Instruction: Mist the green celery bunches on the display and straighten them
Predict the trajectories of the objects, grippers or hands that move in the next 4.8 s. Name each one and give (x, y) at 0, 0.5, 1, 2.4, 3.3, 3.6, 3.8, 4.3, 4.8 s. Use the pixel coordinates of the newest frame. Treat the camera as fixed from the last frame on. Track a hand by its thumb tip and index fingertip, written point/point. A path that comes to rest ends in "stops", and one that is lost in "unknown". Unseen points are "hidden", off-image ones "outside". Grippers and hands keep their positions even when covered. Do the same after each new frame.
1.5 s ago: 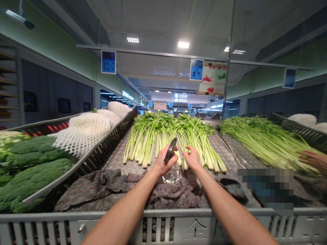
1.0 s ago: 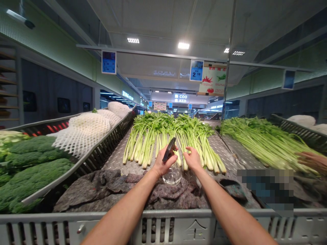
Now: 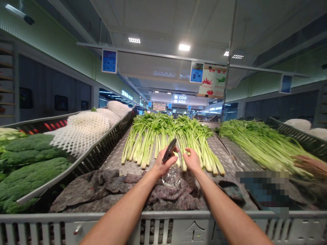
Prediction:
clear spray bottle with black trigger: (171, 168) (173, 170) (175, 166) (212, 164) (211, 164) (210, 165) stops
left hand: (177, 157)/(179, 151) (180, 160)/(183, 155) (180, 153)/(179, 149) (166, 149)/(162, 141) (166, 148)/(162, 141) (167, 150)/(163, 142) stops
right hand: (184, 153)/(185, 149) (198, 148)/(199, 143) (187, 156)/(186, 146) (212, 153)/(212, 149) (211, 154)/(210, 149) stops

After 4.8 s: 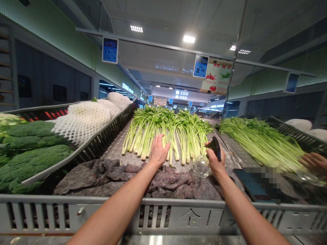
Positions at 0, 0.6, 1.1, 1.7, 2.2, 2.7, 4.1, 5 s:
clear spray bottle with black trigger: (207, 159) (207, 160) (209, 160) (211, 159) (210, 159) (209, 158) (196, 159) (197, 159)
right hand: (208, 149)/(207, 144) (208, 149)/(206, 145) (210, 149)/(210, 144) (213, 148)/(214, 144) (212, 148)/(212, 146) (212, 149)/(213, 143) (199, 147)/(197, 143) (197, 147)/(197, 142)

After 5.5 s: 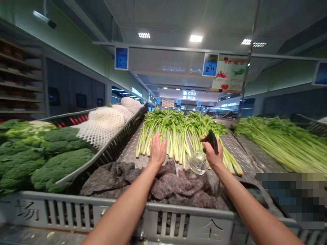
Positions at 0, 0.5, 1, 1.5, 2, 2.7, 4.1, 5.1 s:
clear spray bottle with black trigger: (203, 155) (196, 156) (194, 158) (190, 160) (190, 159) (177, 160) (202, 155) (213, 154)
left hand: (163, 139)/(162, 135) (160, 138)/(160, 134) (161, 138)/(160, 135) (158, 137)/(158, 133) (156, 136)/(154, 131) (147, 137)/(146, 132) (171, 139)/(168, 133) (174, 141)/(171, 134)
right hand: (203, 141)/(202, 137) (198, 143)/(197, 139) (195, 144)/(193, 141) (190, 147)/(188, 143) (191, 145)/(190, 141) (177, 146)/(176, 141) (205, 142)/(204, 138) (214, 142)/(214, 138)

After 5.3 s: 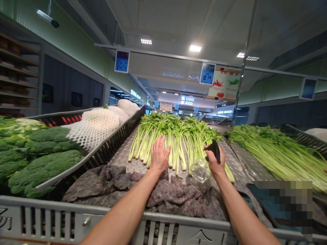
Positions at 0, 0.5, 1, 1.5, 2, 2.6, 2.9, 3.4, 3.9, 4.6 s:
clear spray bottle with black trigger: (206, 163) (209, 163) (211, 165) (212, 166) (211, 167) (211, 167) (211, 165) (208, 168) (207, 167) (205, 168)
right hand: (207, 150)/(207, 146) (212, 150)/(213, 147) (215, 152)/(215, 149) (216, 153)/(216, 150) (215, 153)/(215, 151) (214, 153)/(215, 150) (214, 153)/(215, 149) (210, 154)/(209, 151) (208, 154)/(208, 150) (207, 155)/(207, 151)

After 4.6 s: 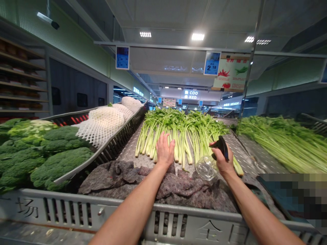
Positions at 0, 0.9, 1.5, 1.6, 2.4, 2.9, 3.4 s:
clear spray bottle with black trigger: (212, 161) (210, 162) (210, 161) (212, 159) (237, 151) (239, 150) (240, 151)
mottled grey felt cloth: (155, 184) (155, 184) (155, 184) (155, 184) (168, 183) (172, 187) (176, 189)
left hand: (172, 140)/(170, 134) (173, 140)/(170, 135) (171, 139)/(167, 133) (175, 141)/(172, 135) (213, 181)/(219, 176) (224, 190)/(228, 180) (192, 186)/(196, 178)
right hand: (213, 148)/(213, 144) (210, 149)/(208, 145) (212, 148)/(211, 144) (216, 147)/(215, 142) (242, 138)/(244, 134) stops

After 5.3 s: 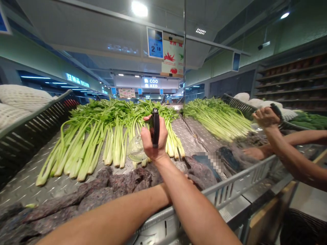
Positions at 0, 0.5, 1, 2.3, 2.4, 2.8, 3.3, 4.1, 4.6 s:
clear spray bottle with black trigger: (145, 139) (144, 137) (150, 133) (121, 160) (126, 158) (161, 149) (157, 150) (157, 151) (154, 153)
mottled grey felt cloth: hidden (117, 188) (99, 200) (58, 226) stops
right hand: (143, 128)/(147, 118) (145, 127)/(149, 116) (150, 119)/(153, 109) (118, 143)/(122, 138) (125, 140)/(128, 136) (160, 132)/(161, 128) (157, 135)/(158, 132) (157, 136)/(157, 133) (153, 138)/(154, 134)

